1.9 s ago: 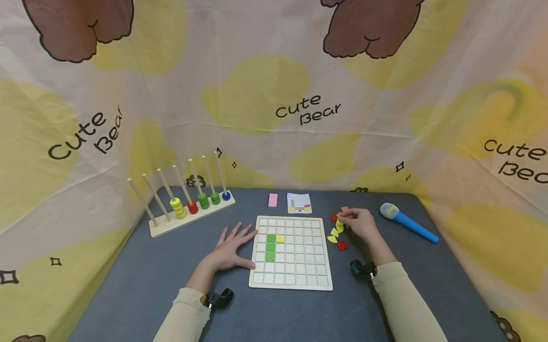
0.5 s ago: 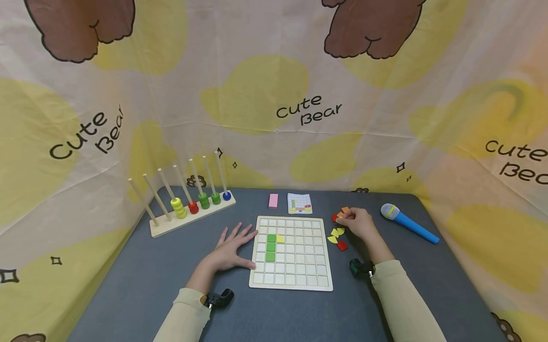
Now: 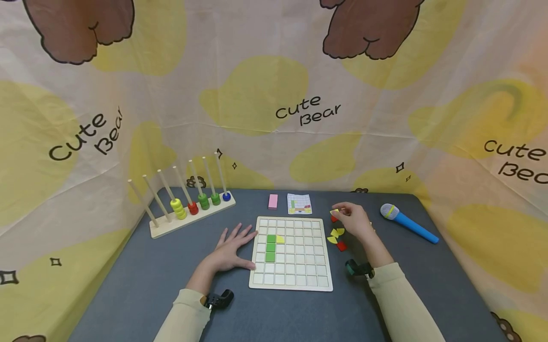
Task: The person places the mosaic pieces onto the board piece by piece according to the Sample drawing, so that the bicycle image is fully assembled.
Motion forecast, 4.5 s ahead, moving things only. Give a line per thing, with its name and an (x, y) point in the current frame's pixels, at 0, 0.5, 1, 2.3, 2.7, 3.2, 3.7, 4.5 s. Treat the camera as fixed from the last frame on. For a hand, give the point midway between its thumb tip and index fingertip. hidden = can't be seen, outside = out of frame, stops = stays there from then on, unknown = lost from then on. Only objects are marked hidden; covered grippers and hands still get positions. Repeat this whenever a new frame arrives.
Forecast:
yellow quarter-circle mosaic piece: (335, 212) (324, 215) (310, 222) (268, 251) (261, 259) (258, 263) (258, 269) (260, 268)
right hand: (330, 211) (321, 217) (305, 221) (265, 250) (259, 257) (256, 261) (255, 267) (269, 249)

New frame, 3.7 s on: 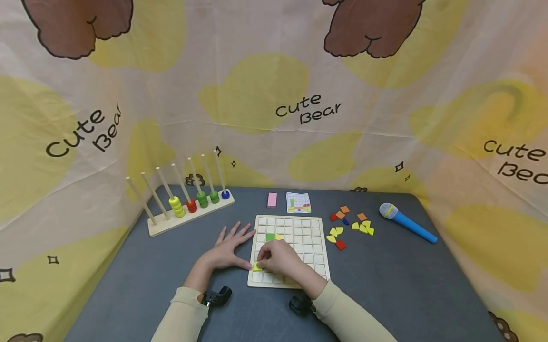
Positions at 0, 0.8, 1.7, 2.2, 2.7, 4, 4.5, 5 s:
yellow quarter-circle mosaic piece: (340, 230) (340, 230) (340, 230) (340, 230) (340, 230) (342, 225) (330, 222) (313, 228)
right hand: (254, 265) (268, 248) (304, 230) (326, 225) (337, 226) (340, 224) (326, 219) (306, 224)

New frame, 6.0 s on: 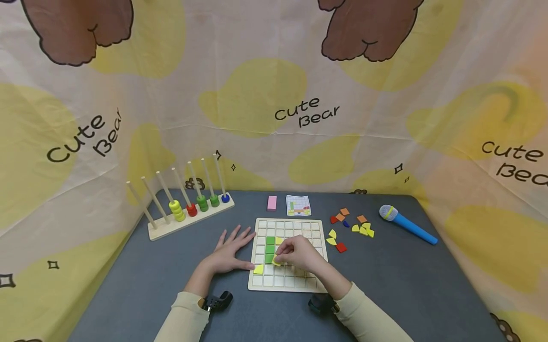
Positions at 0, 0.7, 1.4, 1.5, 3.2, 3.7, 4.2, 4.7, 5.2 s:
yellow quarter-circle mosaic piece: (277, 261) (270, 268) stops
yellow quarter-circle mosaic piece: (332, 234) (332, 234) (332, 234) (332, 234) (332, 234) (332, 234) (332, 233) (332, 228) (318, 225)
right hand: (272, 260) (265, 267) (264, 269) (264, 269) (318, 228) (329, 231) (330, 235) (328, 229) (311, 226)

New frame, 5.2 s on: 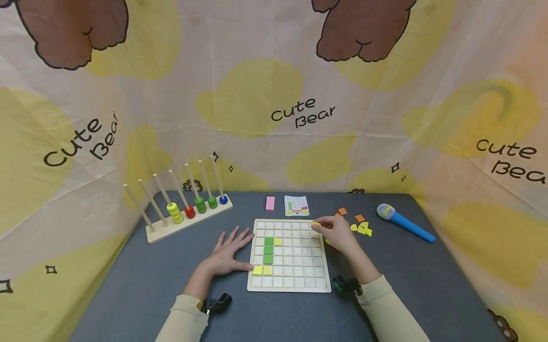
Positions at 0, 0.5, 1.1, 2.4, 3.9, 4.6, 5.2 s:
yellow quarter-circle mosaic piece: (316, 225) (303, 230) (288, 238) (257, 276) stops
right hand: (309, 226) (297, 232) (281, 242) (255, 275) (250, 282) (267, 261) (301, 238)

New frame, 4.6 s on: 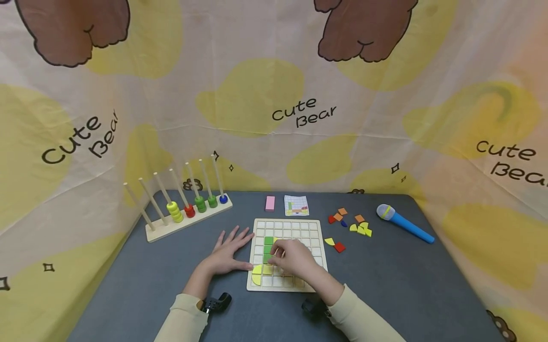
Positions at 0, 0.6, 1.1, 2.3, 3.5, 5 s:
yellow quarter-circle mosaic piece: (329, 241) (329, 241) (329, 241) (329, 237) (283, 259) (265, 279)
right hand: (267, 261) (301, 238) (323, 233) (326, 240) (282, 258) (264, 277)

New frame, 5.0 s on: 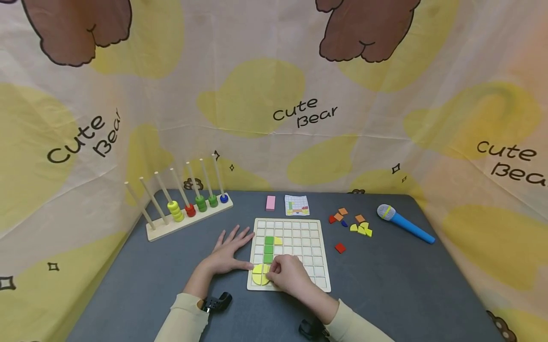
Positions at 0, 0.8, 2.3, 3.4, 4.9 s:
orange square mosaic piece: (360, 219) (360, 219) (359, 218) (351, 217) (293, 249)
right hand: (264, 276) (287, 240) (357, 215) (347, 214) (292, 249)

